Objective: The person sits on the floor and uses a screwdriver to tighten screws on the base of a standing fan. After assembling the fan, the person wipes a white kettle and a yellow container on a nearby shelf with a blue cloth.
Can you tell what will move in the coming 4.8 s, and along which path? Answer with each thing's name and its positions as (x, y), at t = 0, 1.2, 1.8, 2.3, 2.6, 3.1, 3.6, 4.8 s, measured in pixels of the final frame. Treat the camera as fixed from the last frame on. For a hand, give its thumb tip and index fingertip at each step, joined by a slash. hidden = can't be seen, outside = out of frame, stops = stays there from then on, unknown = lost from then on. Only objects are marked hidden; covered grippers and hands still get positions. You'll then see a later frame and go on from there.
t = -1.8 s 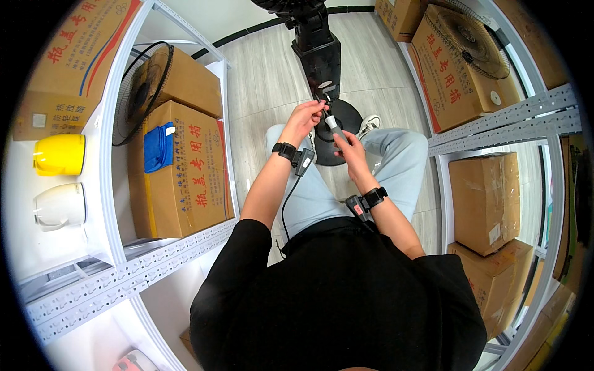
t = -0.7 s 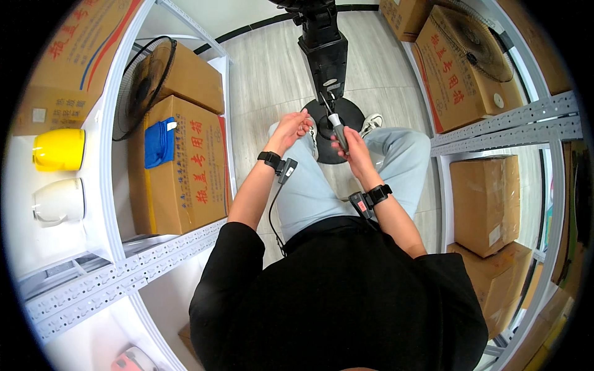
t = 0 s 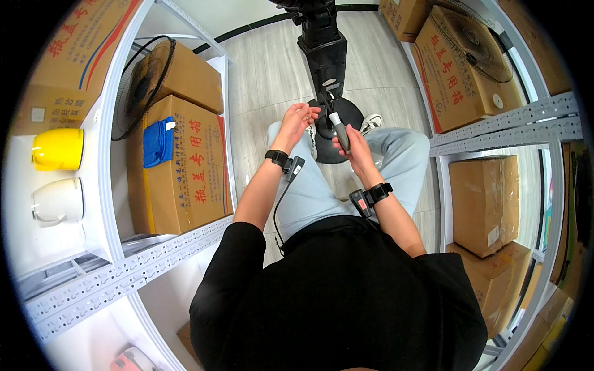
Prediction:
gray and white screwdriver: (337, 123) (337, 123) (336, 124) (340, 130) (349, 139) (368, 138) (366, 131) (357, 116)
left hand: (307, 104)/(310, 105) (310, 100)/(312, 98) (308, 98)/(312, 97) (309, 98)/(313, 97) (319, 99)/(324, 99) (342, 95)/(345, 99) (343, 90)/(345, 92) (346, 93)/(350, 92)
right hand: (345, 127)/(340, 129) (345, 126)/(340, 130) (343, 127)/(336, 130) (343, 138)/(343, 136) (351, 147)/(353, 142) (367, 148)/(373, 141) (364, 141)/(373, 133) (363, 119)/(357, 121)

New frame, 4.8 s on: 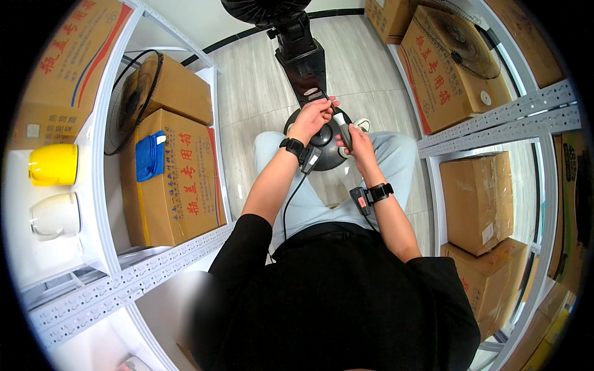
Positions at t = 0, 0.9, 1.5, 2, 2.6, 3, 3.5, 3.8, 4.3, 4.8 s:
gray and white screwdriver: (342, 123) (340, 123) (341, 122) (342, 122) (341, 122) (343, 122) (345, 124) (349, 139) (342, 141) (345, 141)
left hand: (329, 101)/(334, 99) (332, 100)/(332, 103) (332, 101)/(333, 104) (333, 101)/(335, 103) (300, 117)/(305, 114) (273, 132)/(278, 131) (296, 112)/(301, 108) (296, 107)/(302, 107) (300, 110)/(305, 108) (303, 106)/(310, 107)
right hand: (347, 126)/(342, 128) (346, 128)/(344, 128) (345, 128)/(347, 126) (347, 126)/(348, 125) (348, 124)/(342, 128) (351, 124)/(344, 128) (346, 129)/(347, 126) (351, 148)/(354, 140) stops

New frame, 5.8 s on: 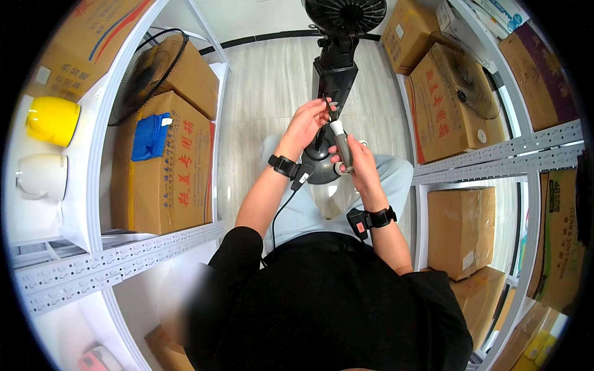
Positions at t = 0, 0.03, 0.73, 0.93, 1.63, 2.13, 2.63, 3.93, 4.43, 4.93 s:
gray and white screwdriver: (339, 133) (339, 134) (336, 129) (333, 127) (336, 124) (345, 116) (354, 113) (361, 133) (371, 147) (372, 132)
left hand: (323, 104)/(330, 100) (324, 105)/(331, 101) (326, 103)/(333, 102) (325, 102)/(330, 103) (325, 104)/(329, 101) (328, 96)/(331, 94) (316, 109)/(318, 104) (326, 101)/(329, 102) (343, 103)/(346, 101) (348, 87)/(352, 88)
right hand: (350, 136)/(336, 141) (351, 136)/(335, 140) (339, 136)/(336, 132) (337, 137)/(339, 131) (338, 136)/(345, 129) (347, 130)/(361, 120) (356, 123)/(359, 118) (363, 143)/(364, 138) (373, 158)/(377, 149) (372, 144)/(377, 136)

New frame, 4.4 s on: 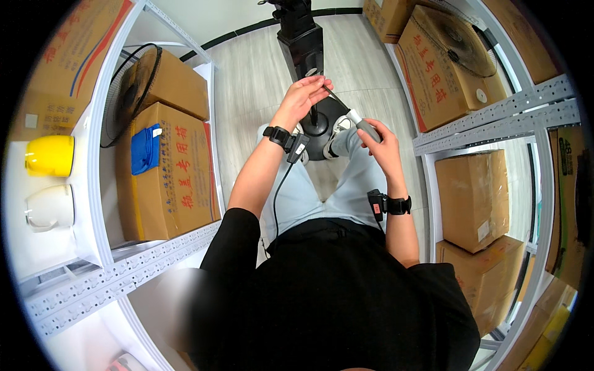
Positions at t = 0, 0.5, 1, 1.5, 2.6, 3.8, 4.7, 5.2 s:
gray and white screwdriver: (357, 121) (357, 105) (357, 92) (354, 77) stops
left hand: (321, 80)/(325, 78) (323, 63)/(329, 63) (322, 56)/(329, 54) (314, 80)/(311, 84) (316, 37)/(293, 27) stops
right hand: (360, 132)/(364, 122) (358, 117)/(363, 108) (358, 103)/(364, 94) (358, 88)/(363, 78) (361, 85)/(364, 82) stops

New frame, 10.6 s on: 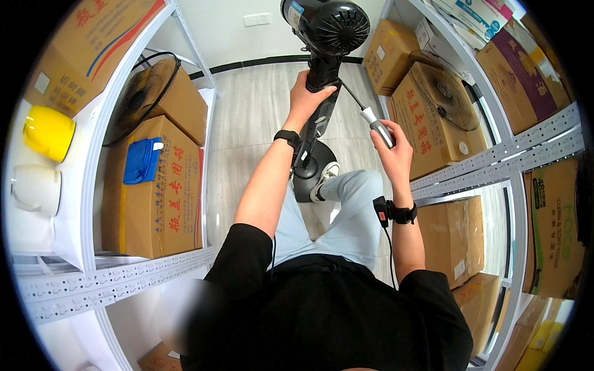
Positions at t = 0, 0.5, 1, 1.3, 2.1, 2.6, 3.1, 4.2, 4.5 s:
gray and white screwdriver: (372, 120) (365, 111) (365, 109) (367, 110) (365, 126) (353, 116) (353, 114) (337, 143) (336, 142)
right hand: (374, 133)/(382, 124) (367, 127)/(376, 115) (374, 116)/(373, 114) (369, 120)/(379, 110) (370, 136)/(375, 127) (355, 132)/(364, 118) (356, 130)/(364, 115) (337, 155)/(347, 144) (341, 158)/(343, 145)

